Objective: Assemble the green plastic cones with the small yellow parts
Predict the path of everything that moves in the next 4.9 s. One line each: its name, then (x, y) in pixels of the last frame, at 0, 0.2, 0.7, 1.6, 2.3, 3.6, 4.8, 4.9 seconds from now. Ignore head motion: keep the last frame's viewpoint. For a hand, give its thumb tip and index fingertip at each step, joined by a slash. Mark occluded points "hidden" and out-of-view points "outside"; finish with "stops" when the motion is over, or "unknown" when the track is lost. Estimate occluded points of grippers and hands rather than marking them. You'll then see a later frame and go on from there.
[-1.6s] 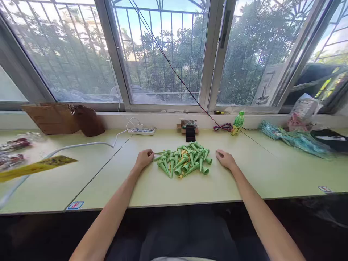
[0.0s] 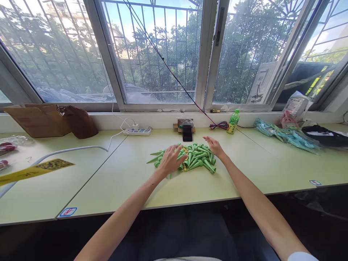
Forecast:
left hand: (185, 156)/(184, 147) (153, 146)/(153, 149) (145, 153)/(145, 154) (179, 160)/(178, 164) (177, 157)/(177, 160) (182, 153)/(181, 155) (179, 153)/(178, 157) (179, 153)/(177, 157)
right hand: (206, 137)/(202, 138) (219, 145)/(217, 146) (218, 150)/(215, 151) (192, 160)/(189, 158) (186, 155)/(180, 147) (184, 157)/(184, 154) (183, 161)/(186, 159) (184, 160)/(185, 159)

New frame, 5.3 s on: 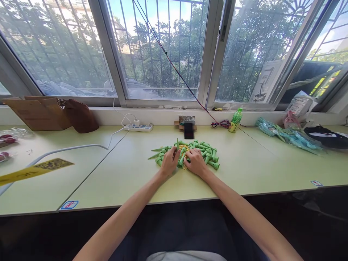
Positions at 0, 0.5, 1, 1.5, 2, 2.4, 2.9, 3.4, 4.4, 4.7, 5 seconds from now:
green plastic cone: (177, 145) (178, 145) (179, 146) (176, 144) (178, 145) (179, 145) (180, 145) (179, 144) (182, 147) stops
left hand: (180, 151)/(178, 155) (180, 151)/(178, 156) (181, 152)/(179, 155) (181, 149)/(180, 152) (183, 150)/(182, 153) stops
right hand: (185, 157)/(185, 158) (185, 158)/(185, 159) (185, 155)/(185, 158) (189, 153)/(186, 153) (190, 152)/(187, 151) (189, 153)/(186, 153) (189, 153)/(185, 153) (187, 153)/(184, 154) (186, 154)/(186, 156) stops

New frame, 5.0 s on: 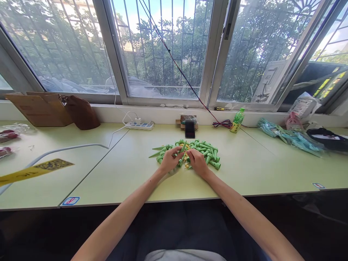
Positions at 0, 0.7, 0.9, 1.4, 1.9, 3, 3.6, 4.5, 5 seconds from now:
green plastic cone: (184, 148) (183, 150) (183, 151) (182, 156) (182, 158) (180, 154) (186, 150) (185, 151) (183, 152)
left hand: (185, 154)/(184, 150) (185, 154)/(184, 152) (185, 153)/(184, 151) (183, 149)/(182, 150) (184, 152)/(183, 148) (181, 148)/(179, 156) (185, 155)/(185, 152) (186, 156)/(184, 155) (181, 147)/(178, 156)

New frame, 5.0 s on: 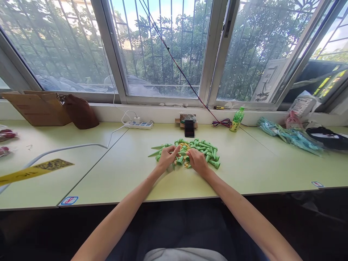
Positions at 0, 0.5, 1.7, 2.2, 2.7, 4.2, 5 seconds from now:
green plastic cone: (183, 152) (183, 156) (182, 151) (183, 154) (185, 149) (184, 153) (191, 147)
left hand: (181, 146)/(178, 155) (184, 150)/(179, 159) (180, 145)/(185, 161) (183, 152)/(183, 158) (185, 154)/(186, 151) (186, 157)/(182, 161) (182, 147)/(181, 160)
right hand: (188, 153)/(188, 157) (188, 153)/(188, 158) (188, 154)/(185, 156) (188, 153)/(188, 159) (190, 151)/(190, 157) (188, 152)/(190, 159) (196, 150)/(194, 155)

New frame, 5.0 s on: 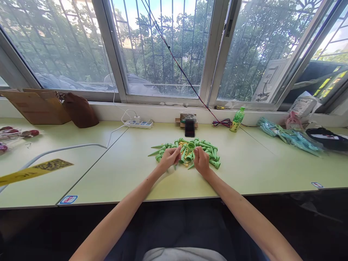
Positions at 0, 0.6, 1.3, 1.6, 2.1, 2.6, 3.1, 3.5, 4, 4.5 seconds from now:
green plastic cone: (191, 146) (183, 154) (185, 152) (185, 154) (189, 157) (185, 156) (185, 155) (185, 151) (186, 148) (184, 149)
left hand: (182, 147)/(181, 159) (182, 152)/(182, 160) (186, 157)/(183, 160) (185, 157)/(186, 159) (182, 148)/(184, 151) (184, 151)/(183, 163) (187, 155)/(181, 160) (187, 155)/(181, 160) (186, 151)/(184, 153) (180, 144)/(183, 160)
right hand: (196, 150)/(193, 155) (187, 154)/(188, 161) (189, 153)/(188, 158) (188, 153)/(187, 157) (193, 148)/(192, 155) (189, 152)/(190, 159) (190, 152)/(190, 158) (190, 151)/(190, 158) (189, 150)/(190, 157) (188, 152)/(186, 155)

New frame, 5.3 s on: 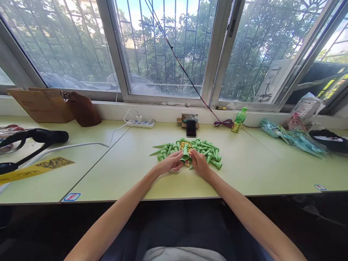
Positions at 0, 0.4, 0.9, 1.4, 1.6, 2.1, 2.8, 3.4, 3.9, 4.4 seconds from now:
left hand: (184, 154)/(186, 158) (186, 157)/(186, 159) (185, 159)/(186, 158) (184, 156)/(187, 153) (184, 154)/(188, 150) (185, 150)/(183, 159) (189, 156)/(184, 158) (189, 156)/(183, 158) (187, 152)/(184, 157) (186, 150)/(184, 155)

